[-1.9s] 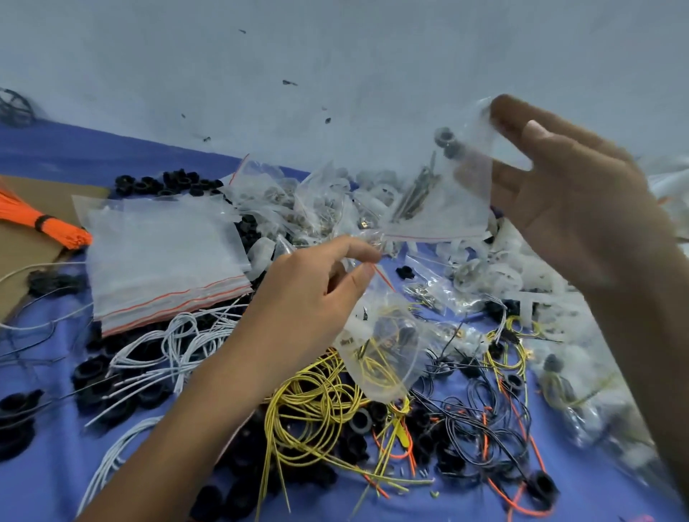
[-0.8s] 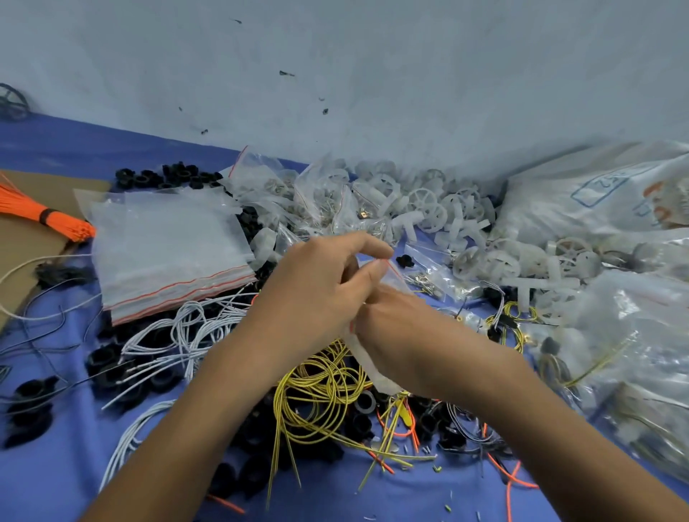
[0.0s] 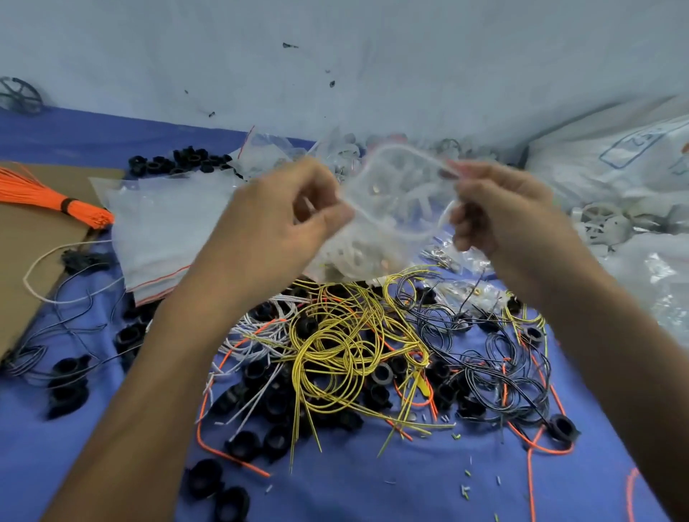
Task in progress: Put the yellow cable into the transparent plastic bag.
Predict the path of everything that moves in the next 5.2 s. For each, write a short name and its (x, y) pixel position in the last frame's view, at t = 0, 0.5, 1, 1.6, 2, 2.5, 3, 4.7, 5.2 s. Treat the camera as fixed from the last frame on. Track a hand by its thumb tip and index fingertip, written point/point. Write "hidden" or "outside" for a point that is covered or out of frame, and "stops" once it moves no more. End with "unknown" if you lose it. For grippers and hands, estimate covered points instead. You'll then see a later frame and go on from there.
filled transparent zip bag: (382, 221) (383, 270) (381, 267) (378, 277) (379, 280) (374, 280) (375, 284) (367, 293) (374, 274)
left hand: (353, 212)/(338, 212) (335, 182)/(336, 179) (324, 162)/(328, 168) (325, 167)/(329, 176) (338, 171)/(340, 178) (342, 181)/(344, 185) (361, 193)/(354, 185) (369, 197)/(370, 191) (358, 184)/(354, 179)
right hand: (456, 189)/(439, 174) (478, 192)/(460, 170) (457, 115)/(450, 108) (338, 186)/(345, 181) (352, 184)/(359, 187) (358, 192)/(367, 194) (366, 203)/(371, 200) (383, 191)/(389, 193) (454, 171)/(463, 184)

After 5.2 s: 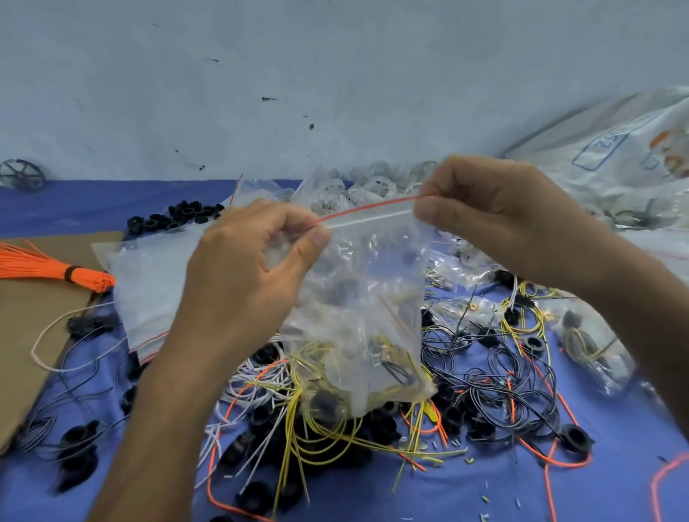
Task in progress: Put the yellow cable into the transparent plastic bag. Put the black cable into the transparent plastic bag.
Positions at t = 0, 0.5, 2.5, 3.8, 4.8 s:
transparent zip bag: (153, 285) hidden (199, 254) (371, 363) (433, 358)

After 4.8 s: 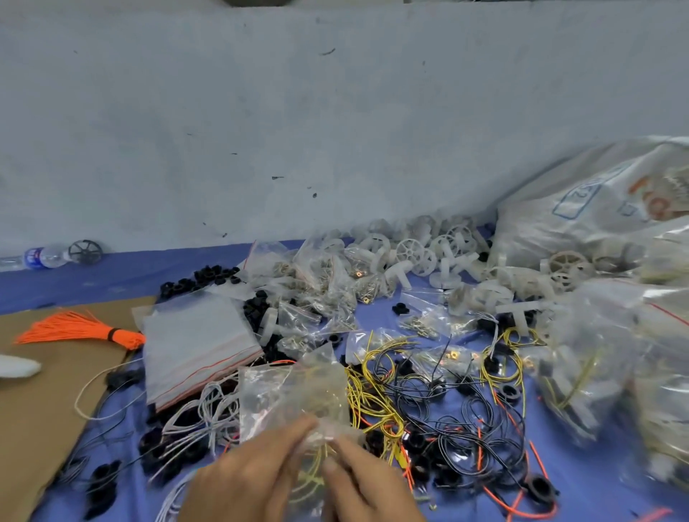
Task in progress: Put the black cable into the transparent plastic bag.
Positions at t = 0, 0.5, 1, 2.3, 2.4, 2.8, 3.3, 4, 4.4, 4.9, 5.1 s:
transparent zip bag: (296, 409) (316, 457) (272, 392) (286, 400) (288, 400) (289, 396) (315, 426) (317, 424) (319, 421) (328, 424) (328, 420)
coiled yellow cable: hidden hidden hidden (463, 362) (461, 386) (396, 444) hidden hidden hidden hidden hidden
coiled black cable: hidden hidden hidden hidden hidden hidden hidden hidden (473, 440) (492, 393) (462, 400)
right hand: (328, 461)/(303, 434) outside (263, 492)/(249, 476) (465, 359)/(460, 354) (453, 365)/(445, 358) (373, 419)/(360, 401) unknown

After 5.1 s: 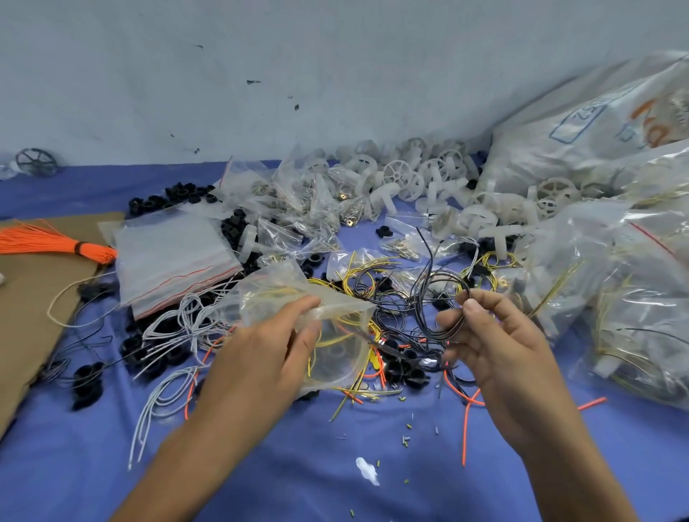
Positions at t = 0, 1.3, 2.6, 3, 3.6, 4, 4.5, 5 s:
transparent zip bag: (307, 321) (283, 315) (299, 318) (294, 320) (307, 319) (280, 312) (278, 312) (283, 318)
coiled white cable: (165, 396) (165, 396) (165, 396) (197, 409) (258, 432) (325, 347) hidden hidden
left hand: (319, 320)/(325, 297) (304, 326)/(320, 296) (319, 307)/(322, 293) (310, 304)/(314, 290) (296, 292)/(307, 280) (308, 318)/(315, 298) (301, 323)/(315, 292) (297, 317)/(313, 287)

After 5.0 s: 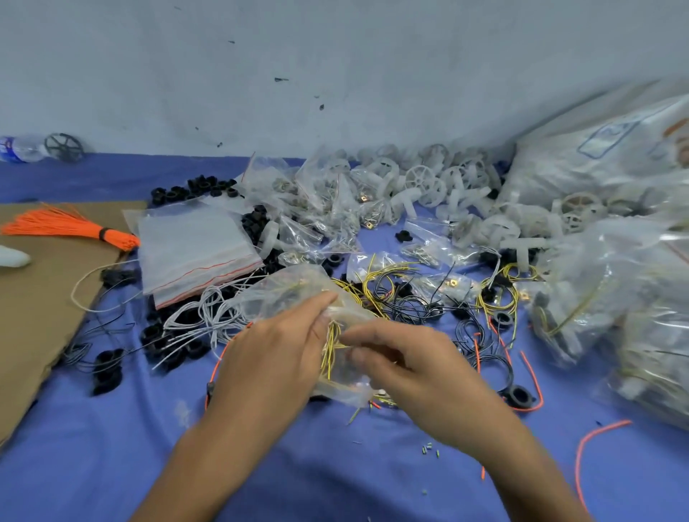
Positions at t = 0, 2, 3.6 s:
transparent zip bag: (312, 317) (314, 324) (321, 344)
black plastic cap: (427, 367) (427, 367) (446, 359)
left hand: (328, 317)/(342, 288) (360, 354)/(380, 313) (361, 415)/(373, 381)

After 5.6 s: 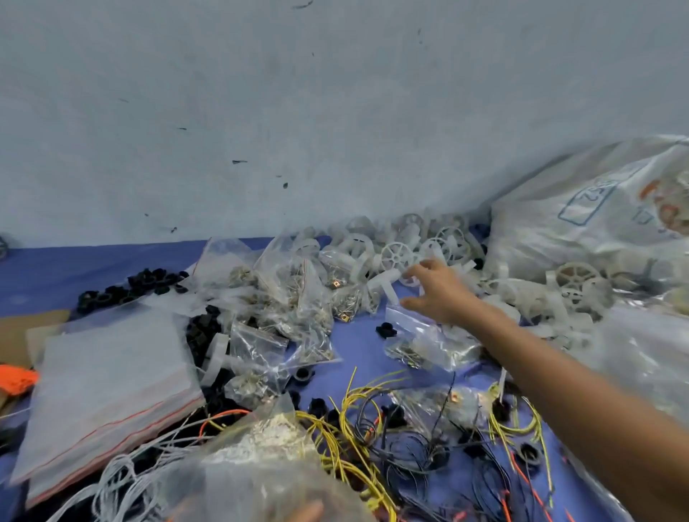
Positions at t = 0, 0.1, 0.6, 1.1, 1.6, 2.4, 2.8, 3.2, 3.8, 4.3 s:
white plastic wheel: (383, 284) (383, 284) (384, 333) (385, 436) outside outside outside hidden hidden hidden
white spoked plastic wheel: (396, 257) (396, 257) (399, 311) (404, 426) outside outside outside outside outside outside

